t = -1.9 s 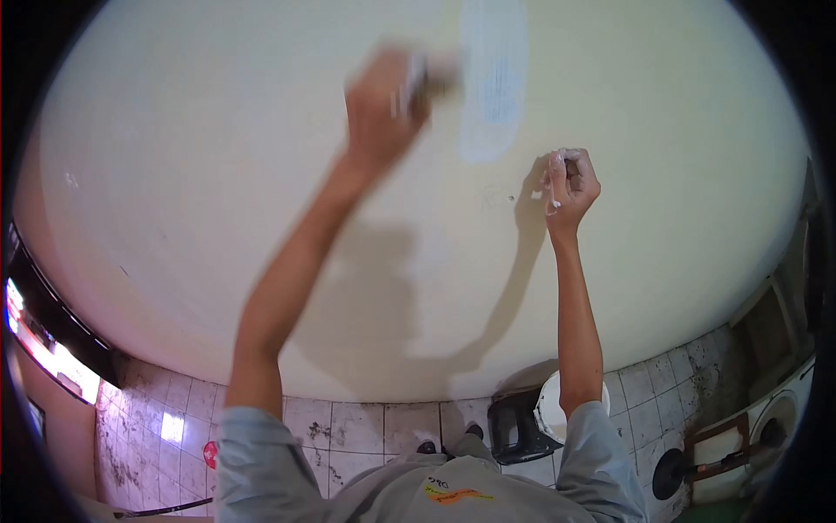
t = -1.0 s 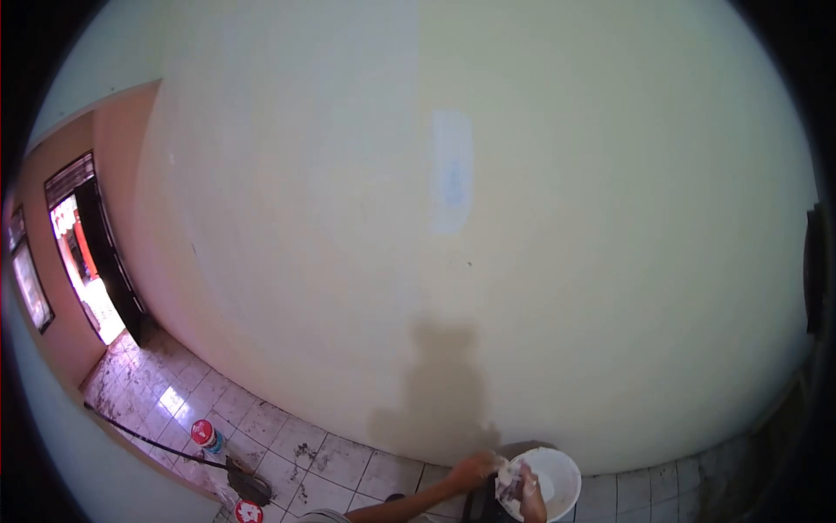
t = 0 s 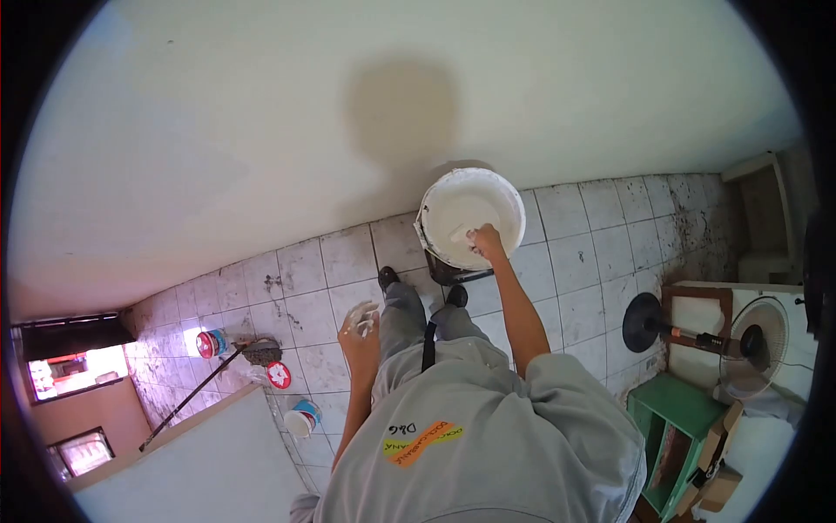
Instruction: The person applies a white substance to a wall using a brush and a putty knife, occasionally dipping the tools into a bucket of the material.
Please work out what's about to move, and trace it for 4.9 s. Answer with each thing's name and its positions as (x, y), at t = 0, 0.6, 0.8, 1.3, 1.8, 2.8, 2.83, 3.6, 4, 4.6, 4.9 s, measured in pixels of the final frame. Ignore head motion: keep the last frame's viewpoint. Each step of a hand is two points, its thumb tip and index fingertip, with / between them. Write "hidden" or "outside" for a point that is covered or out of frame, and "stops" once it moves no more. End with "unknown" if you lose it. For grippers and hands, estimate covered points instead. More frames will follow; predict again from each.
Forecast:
wide paint-covered brush: (470, 237) (473, 244) (483, 242) (484, 237) (468, 238) (477, 241) (476, 237) (265, 190) (120, 155) (190, 150) (248, 189)
left hand: (374, 313)/(374, 305) (347, 332)/(346, 326) (357, 319)/(355, 314) (348, 323)/(347, 317) (349, 330)/(349, 325) (358, 307)/(358, 299) (359, 303)/(359, 296) (265, 197)/(278, 212) (121, 160)/(134, 169) (191, 154)/(199, 160) (250, 183)/(252, 194)
right hand: (467, 232)/(471, 240) (471, 242)/(476, 247) (487, 245)/(491, 245) (492, 244)/(493, 242) (468, 242)/(470, 240) (488, 239)/(483, 253) (491, 239)/(484, 252) (282, 213)/(288, 231) (212, 107)/(215, 103) (239, 50)/(239, 45) (243, 48)/(241, 45)

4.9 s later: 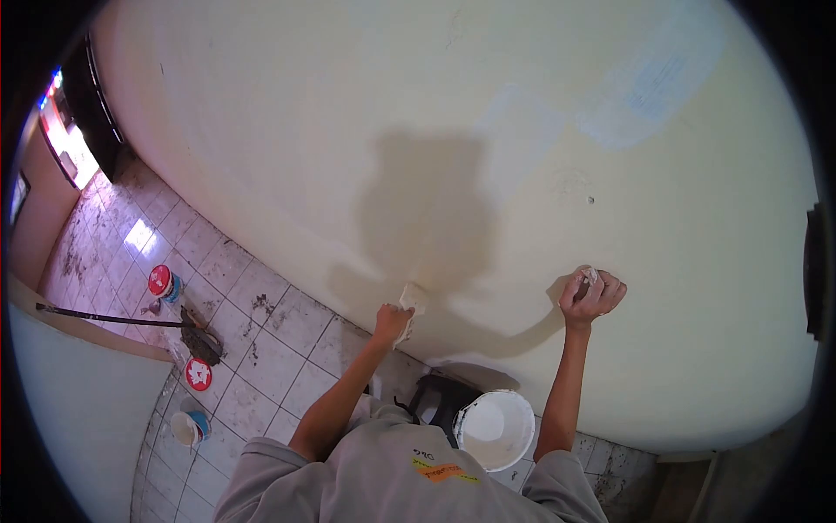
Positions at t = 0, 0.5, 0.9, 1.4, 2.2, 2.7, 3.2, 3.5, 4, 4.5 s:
wide paint-covered brush: (409, 309) (458, 205) (415, 299) (448, 246) (414, 315) (537, 148) hidden (442, 263) hidden (488, 277)
left hand: (416, 307)/(410, 318) (459, 219)/(454, 235) (419, 300)/(415, 312) (455, 245)/(450, 258) (423, 311)/(418, 319) (542, 158)/(530, 170) unknown
right hand: (584, 274)/(589, 273) (581, 273)/(588, 272) (581, 274)/(588, 272) (582, 274)/(587, 272) (583, 276)/(589, 274) (585, 280)/(590, 277) (600, 316)/(604, 313) (584, 366)/(586, 361) (590, 397)/(588, 395) (569, 392)/(579, 380)

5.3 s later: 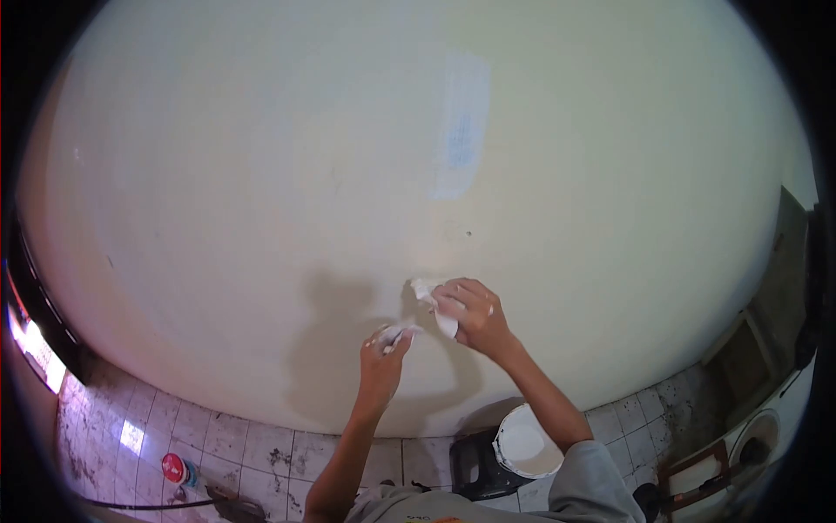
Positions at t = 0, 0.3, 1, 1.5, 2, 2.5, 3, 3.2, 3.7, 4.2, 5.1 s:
wide paint-covered brush: (435, 302) (455, 170) (441, 282) (453, 262) (467, 239) (467, 242) (468, 246) (509, 108) (492, 162) (479, 110) (413, 246)
left hand: (409, 335)/(412, 335) (382, 356)/(385, 355) (350, 356)/(352, 355) (350, 352)/(354, 352) (360, 347)/(364, 346) (362, 345)/(367, 346) (365, 344)/(371, 344) (360, 347)/(367, 345) (363, 345)/(368, 345) (361, 344)/(366, 343) (352, 350)/(356, 347)
right hand: (444, 309)/(441, 303) (466, 172)/(454, 163) (447, 287)/(444, 273) outside (480, 239)/(474, 227) outside (485, 241)/(472, 234) (521, 109)/(519, 94) (498, 168)/(488, 163) (484, 109)/(479, 94) (420, 248)/(411, 242)

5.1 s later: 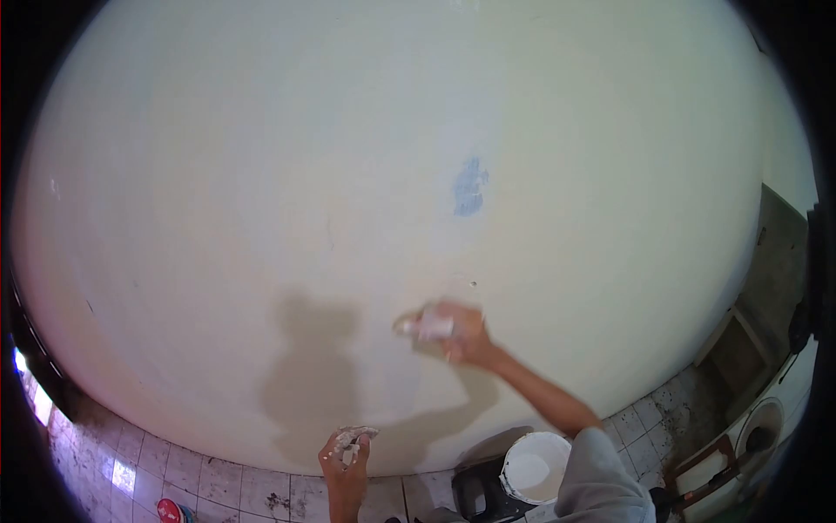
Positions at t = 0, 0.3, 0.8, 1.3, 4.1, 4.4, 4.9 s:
wide paint-covered brush: (425, 326) (409, 350) (389, 378) (424, 256) hidden (426, 320) outside
right hand: (432, 326)/(423, 322) outside (401, 379)/(388, 373) (429, 269)/(428, 247) unknown

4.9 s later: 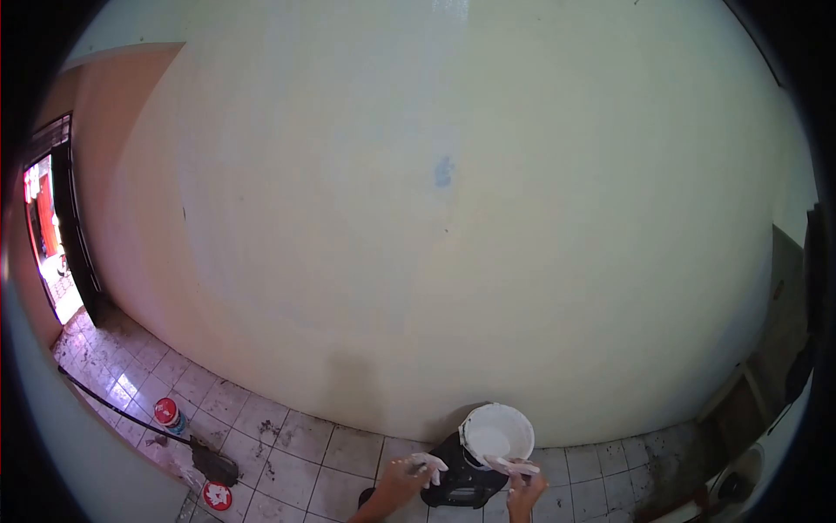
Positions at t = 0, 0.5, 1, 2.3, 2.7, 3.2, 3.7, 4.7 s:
wide paint-covered brush: (511, 467) outside (503, 481) (495, 438) (508, 441) (510, 437) (507, 429) (509, 447)
left hand: (434, 465)/(440, 466) (429, 484)/(433, 485) (308, 392)/(312, 394) (431, 345)/(430, 350) (438, 337)/(438, 341) (422, 331)/(420, 335) (426, 331)/(426, 334) (436, 331)/(438, 334)
right hand: (513, 470)/(513, 466) outside (501, 484)/(506, 482) (494, 441)/(497, 440) (516, 441)/(515, 444) (521, 441)/(521, 443) (518, 435)/(517, 438) (529, 443)/(524, 442)

